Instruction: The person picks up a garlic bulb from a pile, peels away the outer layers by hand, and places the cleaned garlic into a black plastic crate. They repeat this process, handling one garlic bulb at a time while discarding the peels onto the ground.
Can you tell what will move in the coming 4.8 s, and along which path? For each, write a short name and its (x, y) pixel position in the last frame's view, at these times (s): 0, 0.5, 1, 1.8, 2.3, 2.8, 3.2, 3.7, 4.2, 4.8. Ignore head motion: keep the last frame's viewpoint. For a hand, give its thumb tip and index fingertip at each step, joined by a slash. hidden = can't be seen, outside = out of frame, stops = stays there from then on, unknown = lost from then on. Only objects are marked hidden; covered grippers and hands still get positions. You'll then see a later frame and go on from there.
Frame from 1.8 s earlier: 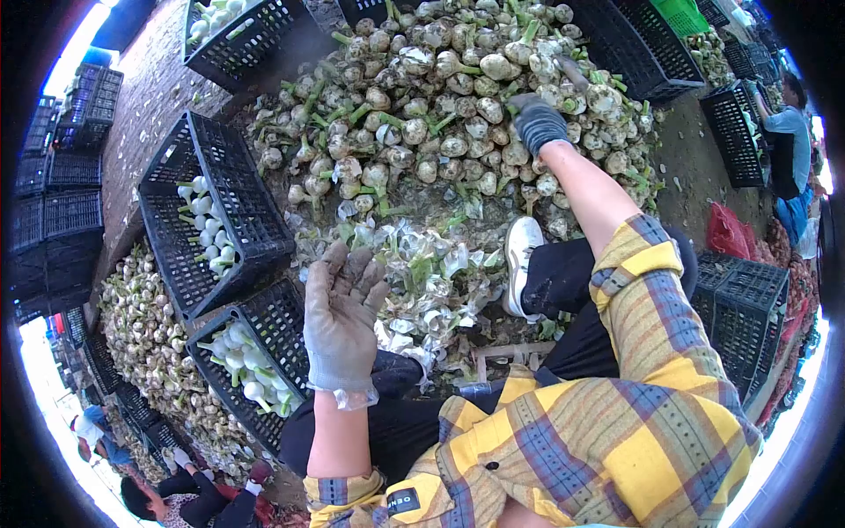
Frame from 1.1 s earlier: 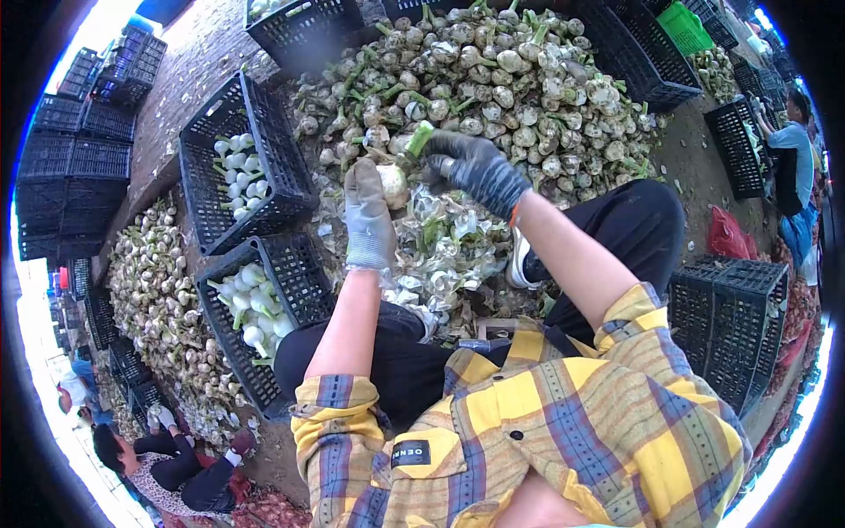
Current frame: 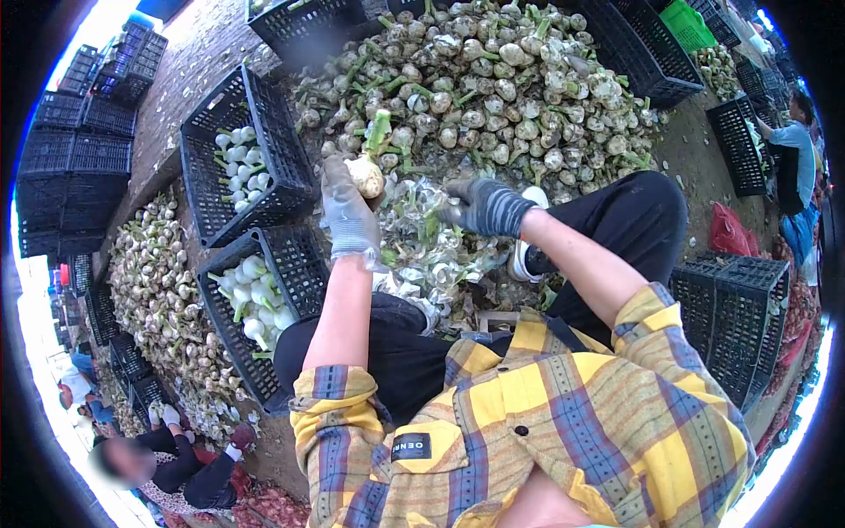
garlic bulb with green stalk: (366, 173) (398, 172) (400, 175) (404, 172) (407, 173) (377, 179) (383, 188) (402, 196) (394, 182) (405, 190)
left hand: (329, 158)/(352, 154) (376, 159)/(373, 148) (373, 156)/(377, 151) (389, 157)/(398, 155) (385, 163)/(407, 159) (352, 160)/(377, 167) (354, 154)/(384, 159) (385, 159)/(402, 165) (371, 157)/(388, 163) (387, 163)/(391, 165)
right hand: (442, 209)/(452, 190) (404, 161)/(404, 179) (414, 175)/(409, 176) (426, 158)/(417, 154) (432, 162)/(423, 164) (443, 159)/(428, 156) (409, 178)/(422, 167) (416, 188)/(412, 194) (446, 149)/(445, 144) (418, 182)/(415, 183)

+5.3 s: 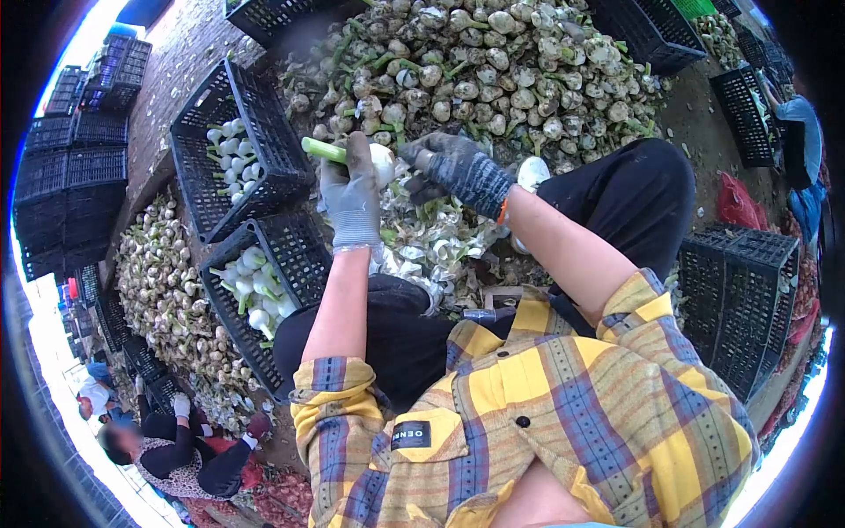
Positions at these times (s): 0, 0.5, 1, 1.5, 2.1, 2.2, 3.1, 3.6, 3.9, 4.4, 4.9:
garlic bulb with green stalk: (379, 164) (376, 169) (360, 177) (283, 219) hidden hidden hidden hidden hidden hidden hidden
garlic bulb with green stalk: hidden hidden hidden hidden hidden hidden hidden (390, 143) (401, 160) (407, 163) (412, 161)
left hand: (359, 137)/(360, 145) (346, 139)/(372, 137) (329, 157)/(353, 151) (265, 203)/(275, 195) (232, 220)/(215, 216) (255, 174)/(259, 175) (387, 143)/(393, 140) (361, 129)/(384, 126) (372, 142)/(379, 129) (387, 148)/(389, 139) (402, 145)/(393, 139)
right hand: (406, 153)/(407, 159) (418, 147)/(416, 146) (425, 148)/(425, 136) (382, 449)/(321, 432) (670, 498)/outside (688, 431)/(601, 460) (492, 30)/(488, 20) (409, 149)/(405, 133) (403, 148)/(415, 166) (417, 149)/(415, 167) (429, 150)/(428, 157)

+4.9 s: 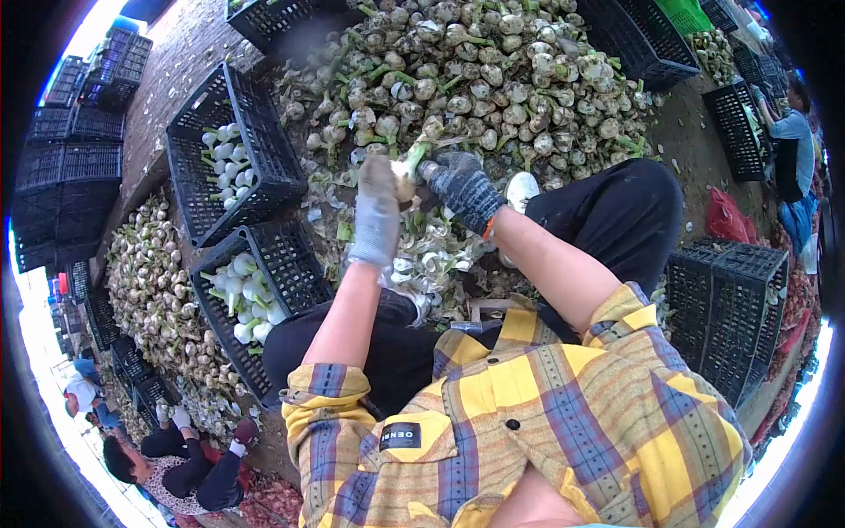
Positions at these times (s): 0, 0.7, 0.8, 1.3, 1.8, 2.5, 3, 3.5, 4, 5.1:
garlic bulb with green stalk: (404, 177) (405, 174) (405, 173) (401, 182) (382, 178) (376, 191) (398, 202) (395, 187) (387, 189) (356, 198)
left hand: (394, 161)/(385, 154) (387, 164)/(400, 163) (390, 164)/(398, 163) (387, 164)/(398, 165) (359, 160)/(377, 158) (340, 160)/(372, 163) (376, 165)/(395, 170) (374, 166)/(381, 160) (373, 166)/(384, 160) (335, 181)/(353, 173)
right hand: (421, 166)/(419, 173) (426, 163)/(419, 166) (426, 163)/(419, 166) (425, 157)/(412, 164) (439, 150)/(423, 147) (417, 199)/(429, 178) (416, 194)/(412, 197) (423, 170)/(420, 166) (416, 173)/(416, 173) (383, 250)/(374, 242)

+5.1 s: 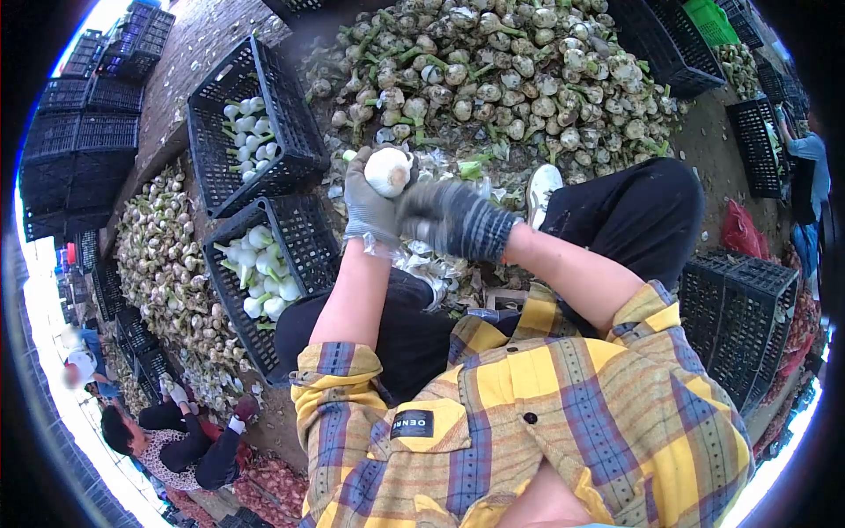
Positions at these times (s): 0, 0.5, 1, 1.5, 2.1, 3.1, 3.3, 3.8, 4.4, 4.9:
garlic bulb with green stalk: (387, 172) (391, 180) (238, 232) hidden hidden hidden hidden hidden hidden hidden
garlic bulb with green stalk: hidden hidden hidden (579, 48) (518, 74) (427, 150) (425, 151) (426, 160) (437, 158) (428, 150)
left hand: (366, 153)/(385, 146) (374, 158)/(394, 152) (226, 230)/(235, 212) (340, 140)/(360, 129) (425, 110)/(434, 112) (398, 130)/(404, 123) (389, 126)/(413, 122) (394, 130)/(438, 136) (405, 127)/(446, 139) (445, 143)/(444, 142)
right hand: (413, 224)/(404, 216) (421, 178)/(415, 171) (455, 208)/(463, 205) (584, 47)/(597, 36) (541, 63)/(537, 62) (448, 144)/(441, 143) (453, 148)/(447, 144) (448, 148)/(442, 147) (463, 150)/(460, 145) (446, 142)/(452, 138)

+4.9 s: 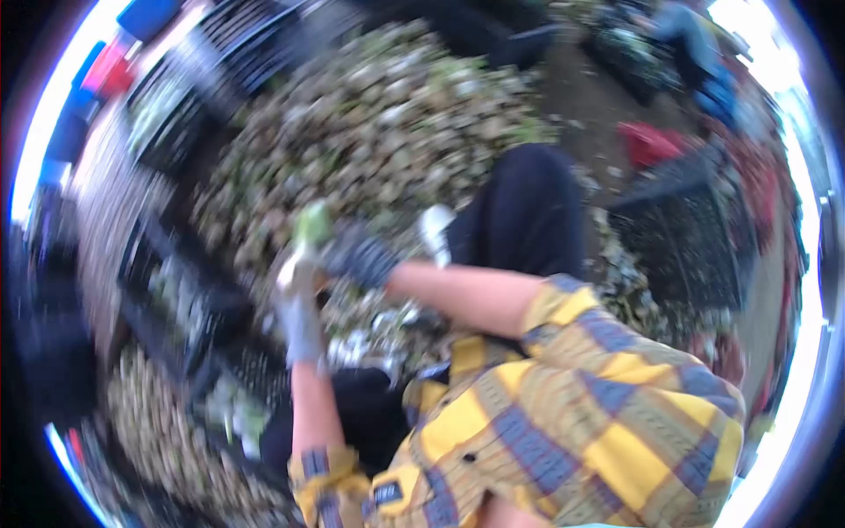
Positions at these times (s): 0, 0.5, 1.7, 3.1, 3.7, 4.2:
garlic bulb with green stalk: (298, 271) (310, 277) (271, 300) (310, 300) (287, 301) (303, 299)
left hand: (301, 264)/(307, 258) (288, 274)/(306, 258) (245, 288)/(270, 276) (283, 284)/(293, 271) (261, 291)/(273, 274) (273, 283)/(284, 281)
right hand: (311, 255)/(317, 246) (315, 253)/(319, 243) (339, 212)/(326, 218) (318, 285)/(320, 289) (333, 280)/(337, 266) (311, 286)/(313, 286)

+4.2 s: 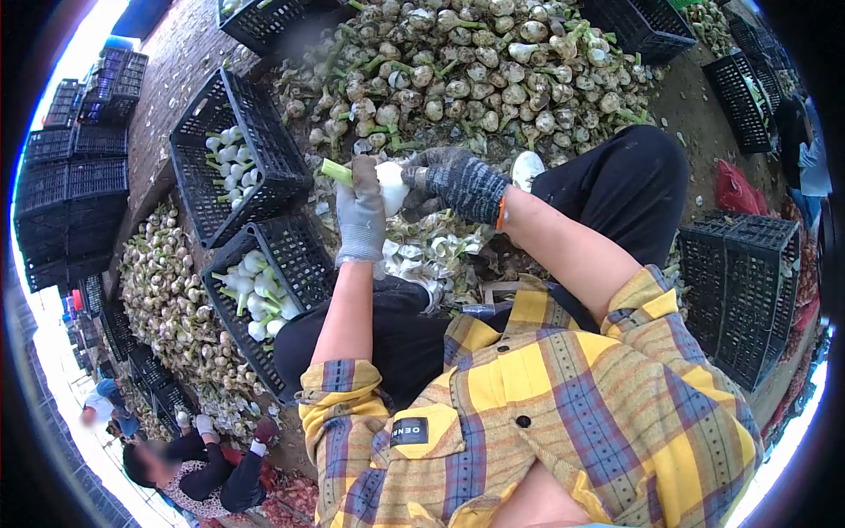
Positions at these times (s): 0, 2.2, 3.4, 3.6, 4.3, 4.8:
garlic bulb with green stalk: (388, 186) (236, 355) hidden hidden hidden hidden
garlic bulb with dry stalk: hidden hidden (443, 98) (381, 146) (364, 165) (371, 164)
left hand: (364, 158)/(371, 162) (221, 350)/(221, 339) (369, 142)/(376, 141) (366, 146)/(378, 142) (334, 154)/(342, 143) (346, 153)/(355, 142)
right hand: (403, 175)/(402, 177) (466, 242)/(466, 223) (442, 103)/(453, 89) (385, 158)/(389, 131) (364, 153)/(379, 171) (379, 154)/(382, 166)

